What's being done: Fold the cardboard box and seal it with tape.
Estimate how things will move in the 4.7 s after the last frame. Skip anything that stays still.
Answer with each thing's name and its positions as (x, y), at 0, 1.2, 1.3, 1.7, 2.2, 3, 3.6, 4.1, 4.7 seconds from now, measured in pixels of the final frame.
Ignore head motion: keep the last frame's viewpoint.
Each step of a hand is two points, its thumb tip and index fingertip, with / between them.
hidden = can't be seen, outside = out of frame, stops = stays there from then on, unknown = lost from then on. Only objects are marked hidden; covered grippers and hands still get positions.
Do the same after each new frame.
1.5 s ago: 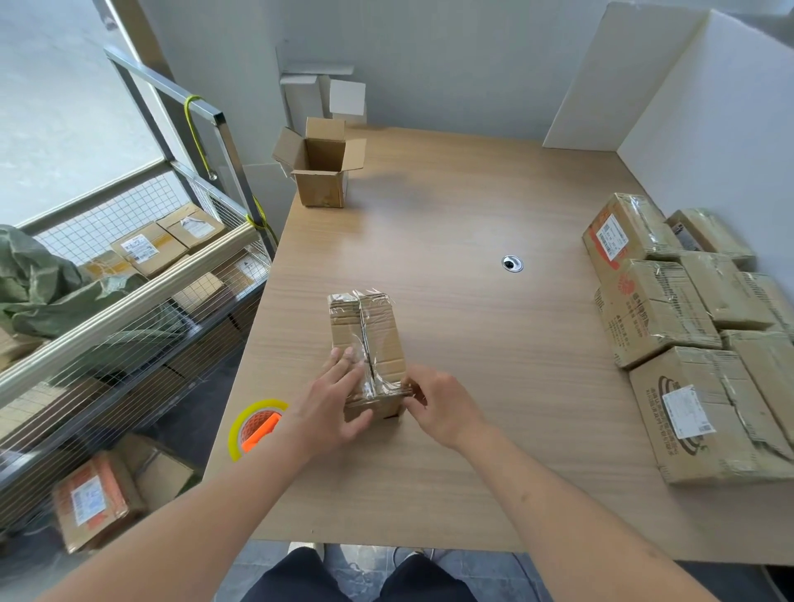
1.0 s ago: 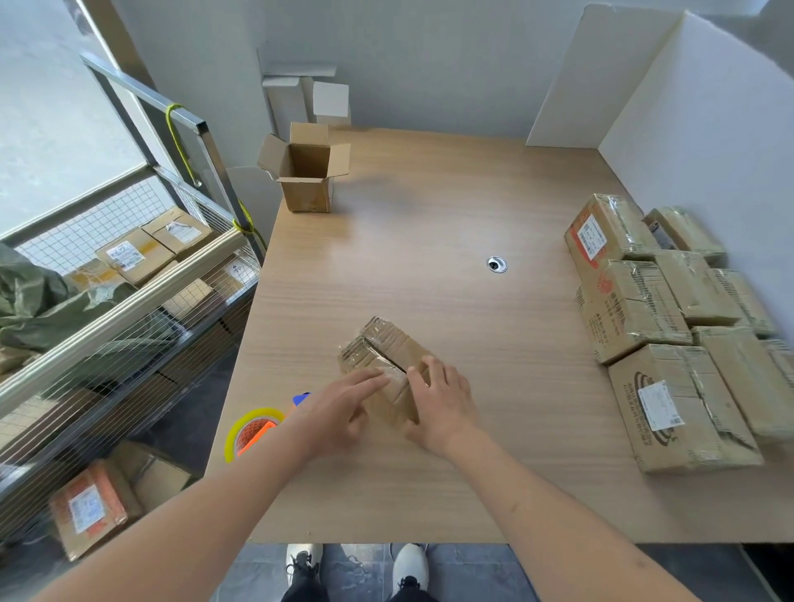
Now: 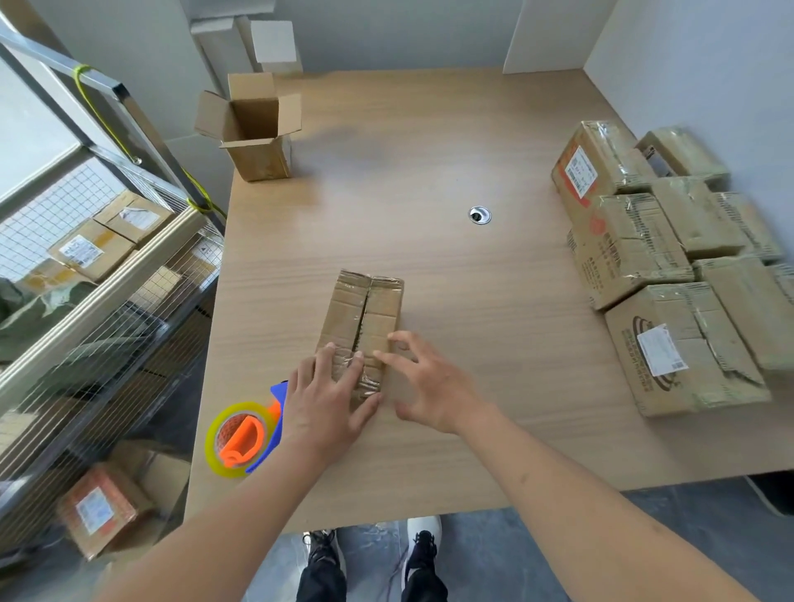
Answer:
taped oblong cardboard box with white label: (360, 333) (351, 331) (351, 332) (354, 332) (357, 329) (356, 337) (429, 295) (563, 281) (617, 238)
left hand: (377, 398)/(357, 365) (344, 386)/(350, 371) (344, 387)/(351, 370) (333, 393)/(343, 369) (321, 391)/(330, 351) (287, 357)/(292, 319) (343, 294)/(349, 245) (559, 291)/(551, 236) (639, 223)/(622, 188)
right hand: (394, 406)/(379, 351) (402, 366)/(385, 334) (396, 372)/(384, 335) (390, 372)/(359, 350) (361, 395)/(363, 358) (305, 366)/(336, 318) (378, 319)/(426, 270) (605, 320)/(645, 259) (703, 231)/(728, 189)

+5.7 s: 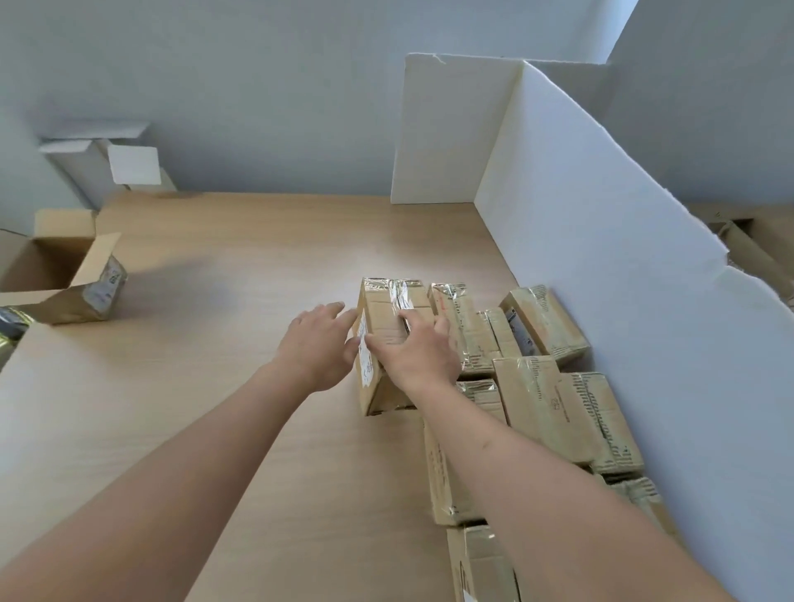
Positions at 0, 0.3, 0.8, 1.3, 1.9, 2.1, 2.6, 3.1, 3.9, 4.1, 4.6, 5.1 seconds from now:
small square cardboard box: (60, 273) (60, 273) (60, 273) (60, 273) (60, 273) (60, 273) (60, 273) (60, 273) (60, 273) (60, 273) (54, 291) (23, 429)
left hand: (357, 335)/(353, 307) (350, 343)/(347, 320) (352, 357)/(350, 335) (332, 359)/(329, 324) (107, 560)/(101, 476) outside outside outside outside outside outside outside
right hand: (364, 336)/(398, 317) (368, 326)/(399, 309) (377, 338)/(409, 318) (369, 347)/(387, 327) (213, 513)/(253, 435) outside/(130, 503) outside outside outside outside outside outside

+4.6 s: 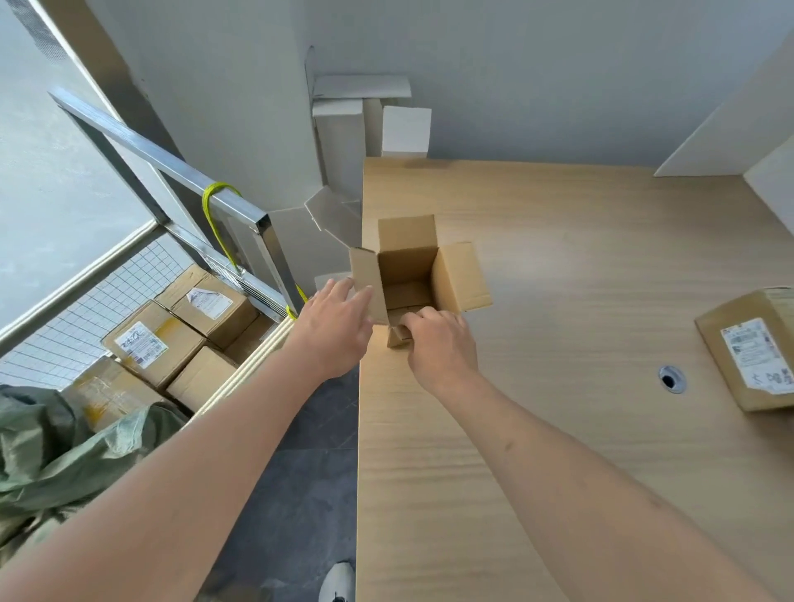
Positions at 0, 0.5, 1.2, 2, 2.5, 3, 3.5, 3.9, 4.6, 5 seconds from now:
small square cardboard box: (416, 281) (460, 438) (505, 547) (499, 568) outside outside outside outside outside outside
left hand: (369, 316)/(368, 284) (425, 446)/(414, 391) outside/(491, 538) outside/(479, 547) outside/(523, 583) outside outside outside outside outside
right hand: (418, 340)/(402, 326) (512, 497)/(506, 508) (565, 566)/(572, 488) outside/(521, 551) outside/(571, 583) outside outside outside outside outside

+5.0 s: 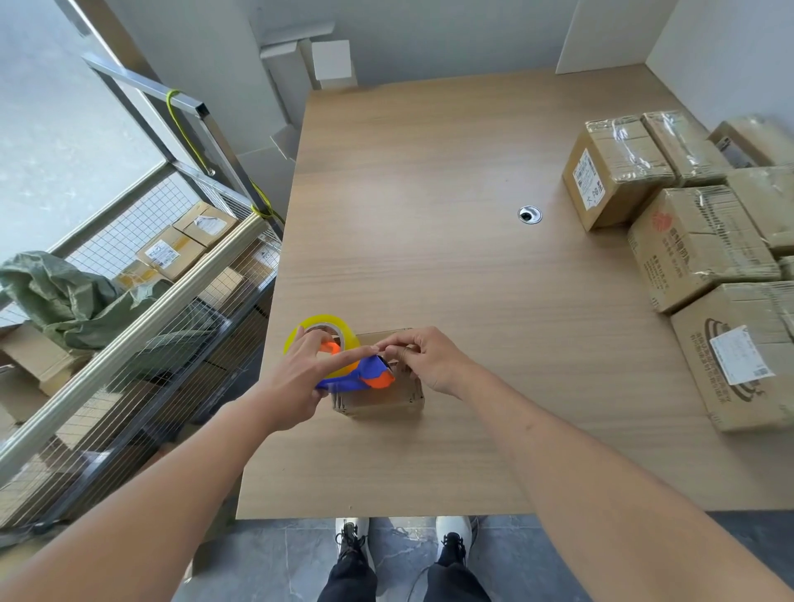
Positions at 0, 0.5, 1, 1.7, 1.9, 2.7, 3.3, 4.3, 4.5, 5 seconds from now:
small square cardboard box: (378, 376) (378, 376) (378, 376) (378, 376) (378, 376) (378, 376) (378, 376) (380, 376) (375, 377) (360, 385)
blue and orange tape dispenser with yellow roll: (337, 356) (336, 356) (337, 356) (338, 357) (338, 357) (340, 367) (341, 366) (341, 367) (341, 366) (343, 380)
left hand: (325, 383)/(366, 336) (324, 381)/(369, 335) (324, 385)/(374, 341) (320, 387)/(375, 342) (324, 387)/(374, 341) (354, 387)/(368, 342) (356, 384)/(372, 342) (356, 388)/(372, 343) (357, 386)/(373, 342) (351, 365)/(371, 332)
right hand: (391, 350)/(376, 352) (399, 355)/(384, 353) (397, 358)/(389, 354) (401, 370)/(392, 350) (390, 358)/(387, 354) (439, 348)/(439, 350) (440, 328)/(451, 342) (412, 352)/(416, 341) (425, 345)/(420, 331) (408, 352)/(403, 336)

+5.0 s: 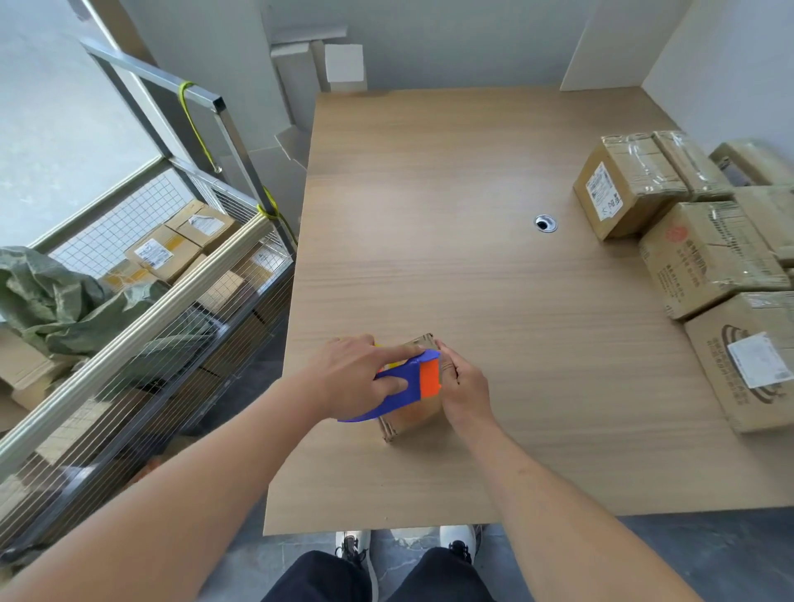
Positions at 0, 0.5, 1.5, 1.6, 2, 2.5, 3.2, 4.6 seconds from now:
small square cardboard box: (411, 390) (406, 391) (392, 390) (392, 390) (385, 392) (385, 394) (392, 380) (402, 368)
blue and orange tape dispenser with yellow roll: (388, 385) (357, 401) (324, 425) (327, 426) (290, 443) (305, 450) (310, 457) (302, 455)
left hand: (402, 369)/(421, 336) (379, 376)/(394, 346) (344, 402)/(364, 378) (343, 404)/(366, 380) (308, 422)/(329, 396) (324, 425)/(338, 399) (333, 418)/(348, 398) (313, 434)/(329, 401)
right hand: (447, 357)/(438, 341) (438, 350)/(428, 355) (406, 353)/(418, 327) (398, 362)/(416, 327) (397, 359)/(414, 322) (393, 365)/(417, 329) (359, 398)/(393, 349) (377, 401)/(379, 347)

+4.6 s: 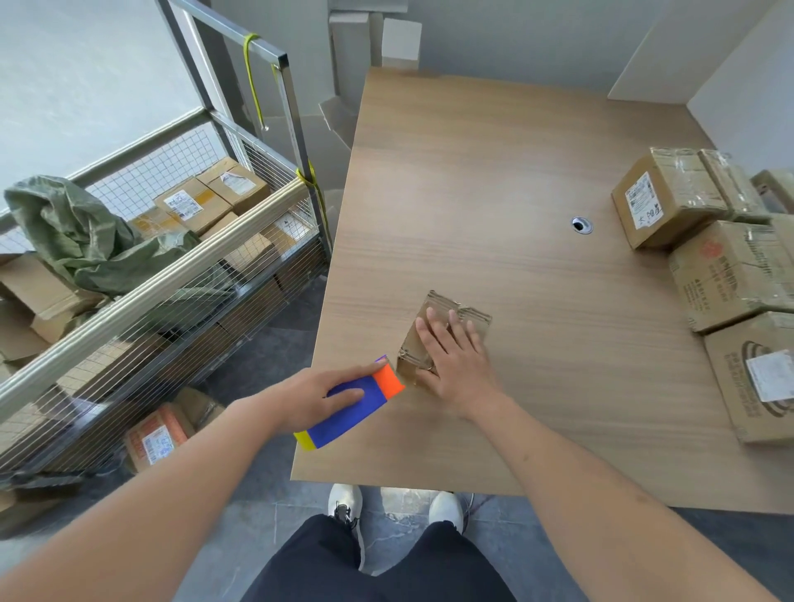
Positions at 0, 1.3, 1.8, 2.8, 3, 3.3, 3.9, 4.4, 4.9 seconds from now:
small square cardboard box: (444, 339) (443, 328) (443, 328) (443, 328) (443, 328) (443, 328) (434, 327) stops
blue and orange tape dispenser with yellow roll: (349, 405) (441, 362) (454, 382) (381, 395) (383, 389) (382, 387) (376, 397) (379, 401) (347, 409)
left hand: (359, 387)/(378, 359) (425, 376)/(461, 314) (445, 383)/(487, 342) (381, 378)/(408, 346) (383, 373)/(408, 342) (382, 371)/(408, 340) (372, 390)/(394, 355) (383, 380)/(402, 350) (356, 384)/(370, 358)
right hand: (415, 368)/(422, 317) (498, 322)/(478, 329) (485, 345)/(484, 344) (488, 346)/(489, 345) (486, 339)/(483, 339) (490, 332)/(482, 317) (434, 361)/(415, 333) (432, 366)/(412, 332) (420, 374)/(407, 334)

